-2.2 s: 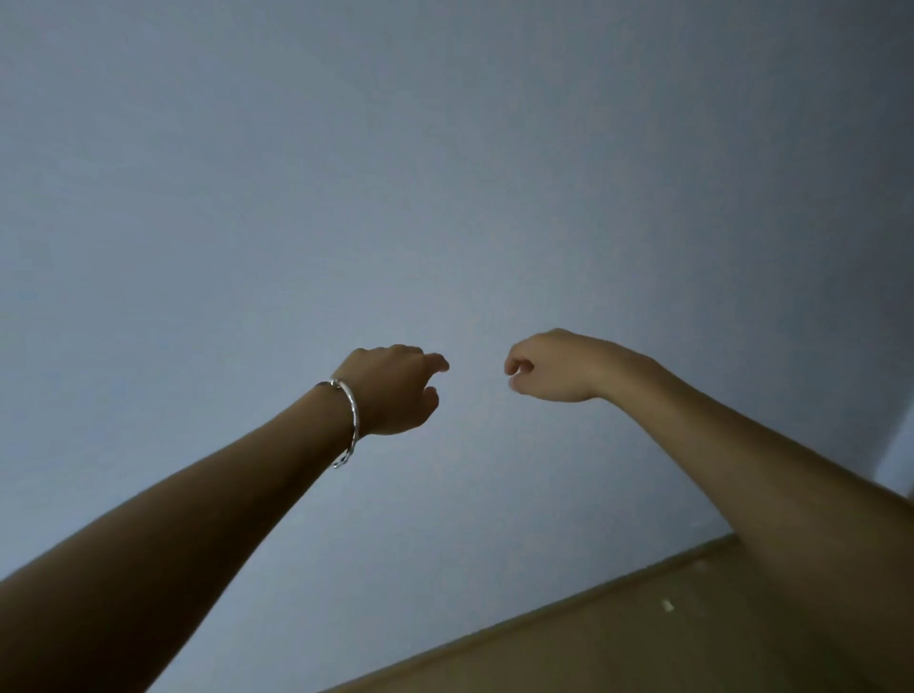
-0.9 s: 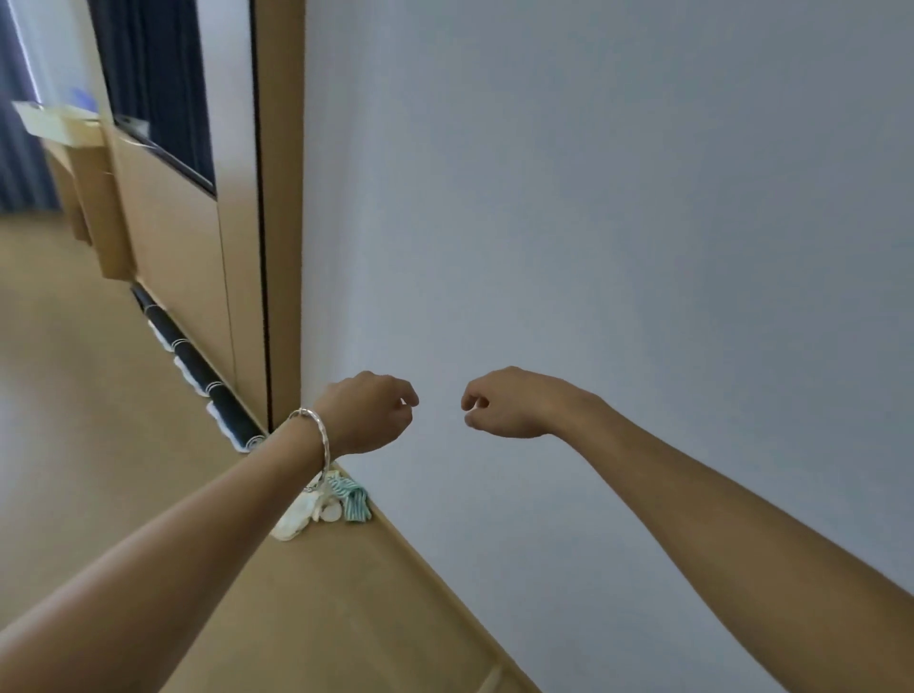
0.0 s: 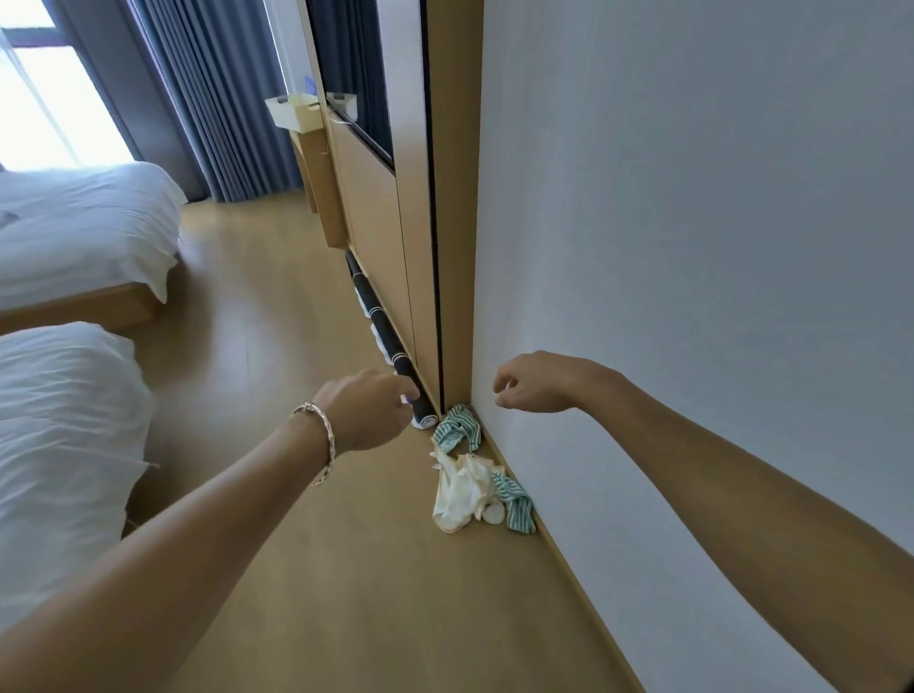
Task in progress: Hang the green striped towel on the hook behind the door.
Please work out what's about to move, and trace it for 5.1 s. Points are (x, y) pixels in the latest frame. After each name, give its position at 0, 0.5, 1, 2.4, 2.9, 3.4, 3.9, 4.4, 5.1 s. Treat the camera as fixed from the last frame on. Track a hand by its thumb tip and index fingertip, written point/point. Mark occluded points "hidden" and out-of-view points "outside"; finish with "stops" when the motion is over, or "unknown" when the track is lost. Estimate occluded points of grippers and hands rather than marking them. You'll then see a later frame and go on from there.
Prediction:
green and white striped towel: (514, 503) (514, 503) (514, 503) (510, 492) (486, 462) (490, 329) (553, 244) (852, 420) hidden
left hand: (403, 396)/(419, 392) (420, 337)/(429, 341) (422, 354)/(430, 357) (456, 494)/(459, 498) (457, 447)/(461, 445) (486, 323)/(499, 306) (602, 203)/(595, 194) (889, 286)/(845, 280) unknown
right hand: (496, 393)/(494, 389) (492, 338)/(490, 341) (453, 345)/(452, 356) (497, 490)/(500, 491) (490, 440)/(493, 438) (492, 299)/(496, 307) (617, 201)/(608, 209) outside unknown

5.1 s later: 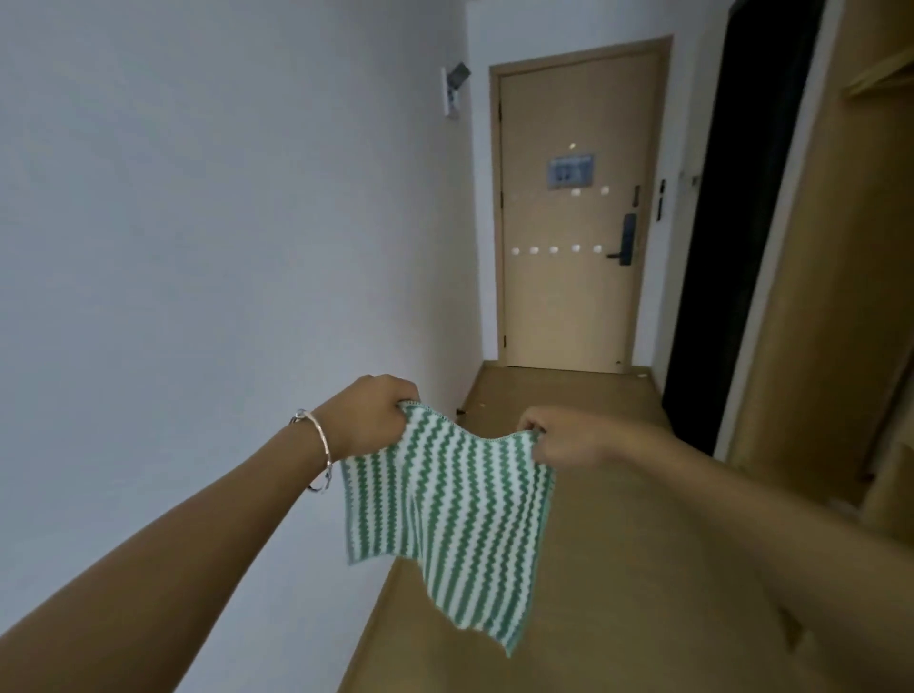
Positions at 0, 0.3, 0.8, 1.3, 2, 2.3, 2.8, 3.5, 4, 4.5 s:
green and white striped towel: (460, 522) (514, 455) (555, 353) (584, 320) (593, 286) (586, 262) (569, 255) (542, 244) (539, 241) (533, 248)
left hand: (392, 408)/(408, 423) (520, 371)/(540, 383) (547, 317)/(533, 327) (575, 279)/(566, 288) (586, 258)/(575, 263) (580, 239)/(572, 243) (561, 237)/(555, 241) (537, 231)/(535, 234) (532, 229)/(529, 234) (527, 238)/(524, 245)
right hand: (535, 451)/(519, 447) (542, 431)/(530, 421) (584, 323)/(589, 330) (587, 291)/(588, 296) (595, 263)/(605, 271) (588, 243)/(599, 250) (569, 239)/(578, 239) (546, 234)/(551, 239) (538, 230)/(546, 230) (532, 236)/(537, 243)

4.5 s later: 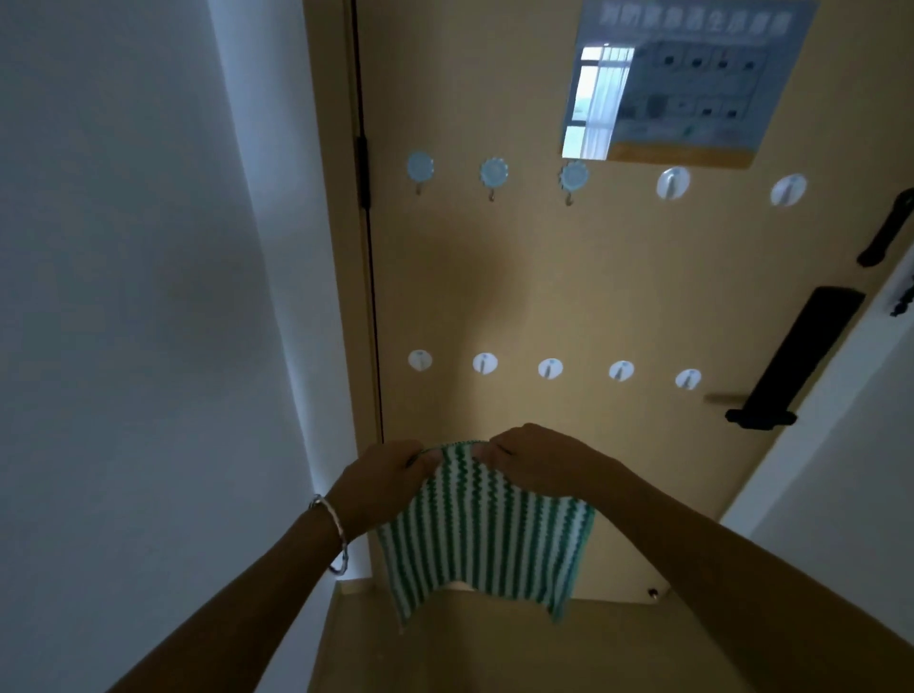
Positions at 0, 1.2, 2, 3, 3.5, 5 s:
green and white striped towel: (478, 529) (420, 376) (422, 390) (418, 393) (415, 388) hidden
left hand: (437, 447)/(424, 478) (399, 345)/(397, 345) (408, 372)/(411, 368) (398, 382)/(402, 389) (395, 394)/(397, 395) outside
right hand: (469, 443)/(495, 477) (433, 354)/(421, 358) (421, 376)/(418, 370) (431, 387)/(432, 394) (428, 399)/(437, 401) outside

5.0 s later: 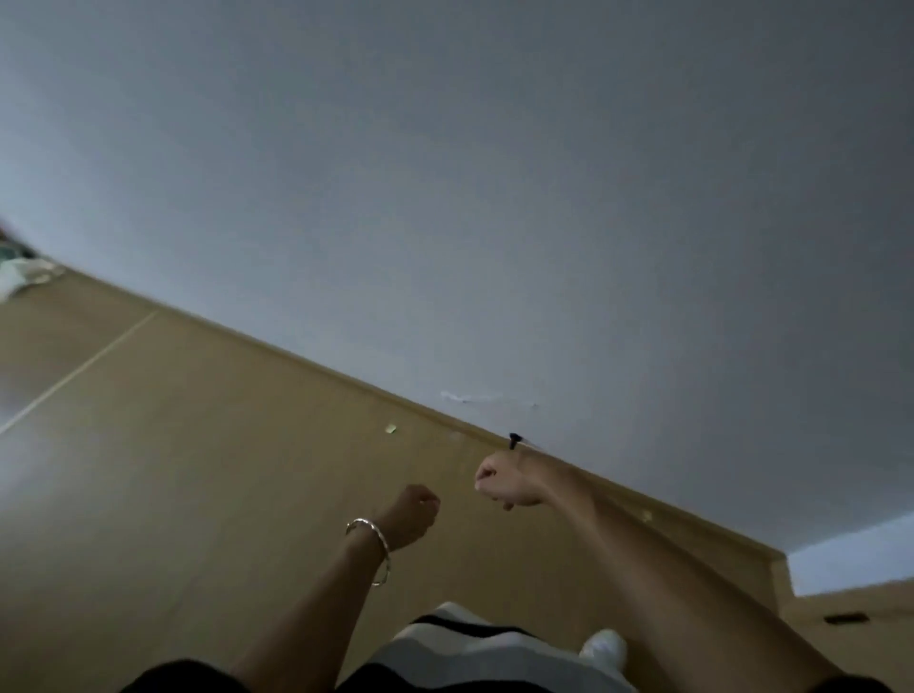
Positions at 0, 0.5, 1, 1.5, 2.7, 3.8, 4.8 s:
left hand: (427, 514)/(435, 523) (228, 549)/(243, 533) (172, 448)/(157, 436) (151, 383)/(142, 378) outside outside outside
right hand: (478, 481)/(474, 489) (270, 510)/(280, 511) (196, 420)/(196, 406) (190, 355)/(190, 355) outside outside outside

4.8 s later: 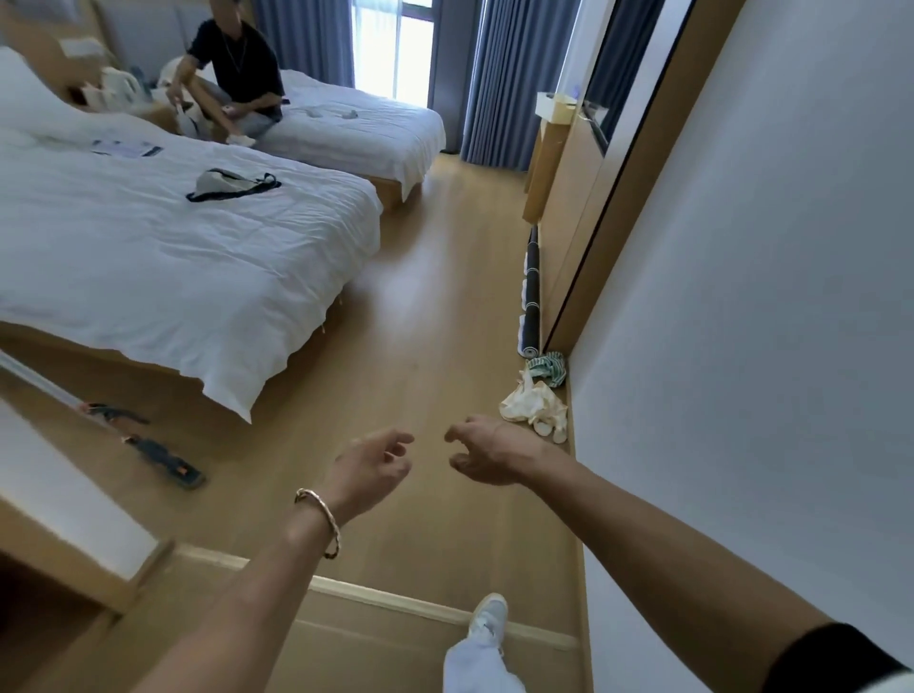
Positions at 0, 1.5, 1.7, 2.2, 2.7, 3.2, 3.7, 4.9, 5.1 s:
green and white striped towel: (550, 367) (550, 367) (550, 367) (550, 367) (550, 367) (550, 367) (550, 362) (587, 243) (610, 208)
left hand: (410, 455)/(415, 435) (493, 229)/(498, 228) (513, 228)/(518, 227) (538, 235)/(538, 236) (536, 279)/(538, 280) (525, 333)/(529, 334) (520, 359)/(523, 359) (591, 221)/(600, 224) (618, 178)/(635, 175)
right hand: (450, 452)/(444, 431) (517, 247)/(517, 251) (544, 248)/(544, 257) (561, 248)/(557, 255) (552, 295)/(548, 300) (536, 347)/(533, 351) (540, 365)/(550, 364) (593, 225)/(590, 230) (617, 188)/(609, 188)

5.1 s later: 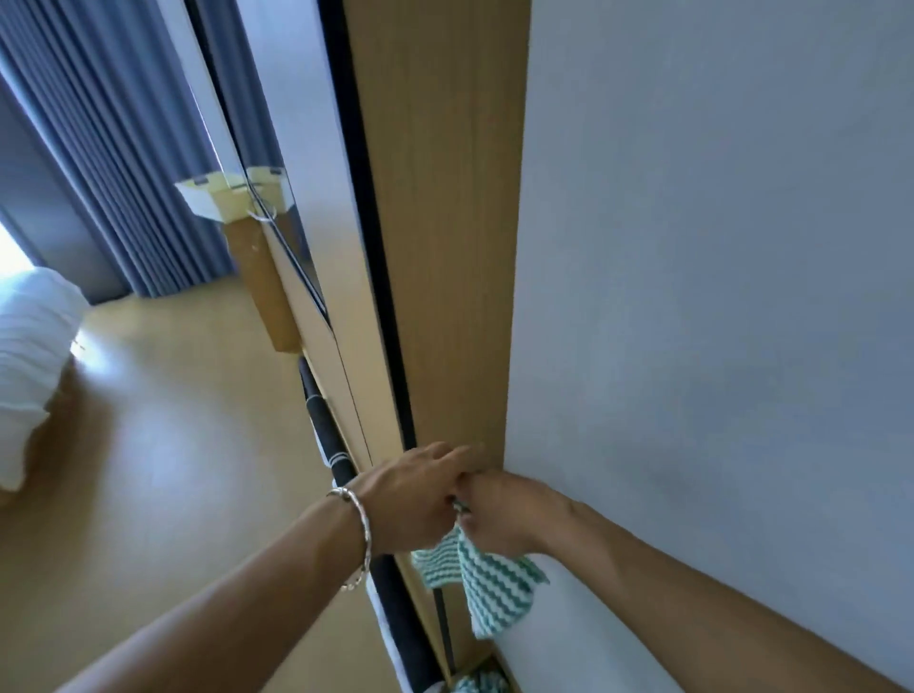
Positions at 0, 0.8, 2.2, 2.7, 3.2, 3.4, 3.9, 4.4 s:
green and white striped towel: (486, 583) (653, 564) hidden hidden hidden hidden hidden hidden
left hand: (453, 490)/(496, 439) outside/(810, 334) unknown
right hand: (464, 506)/(435, 494) outside/(878, 276) unknown

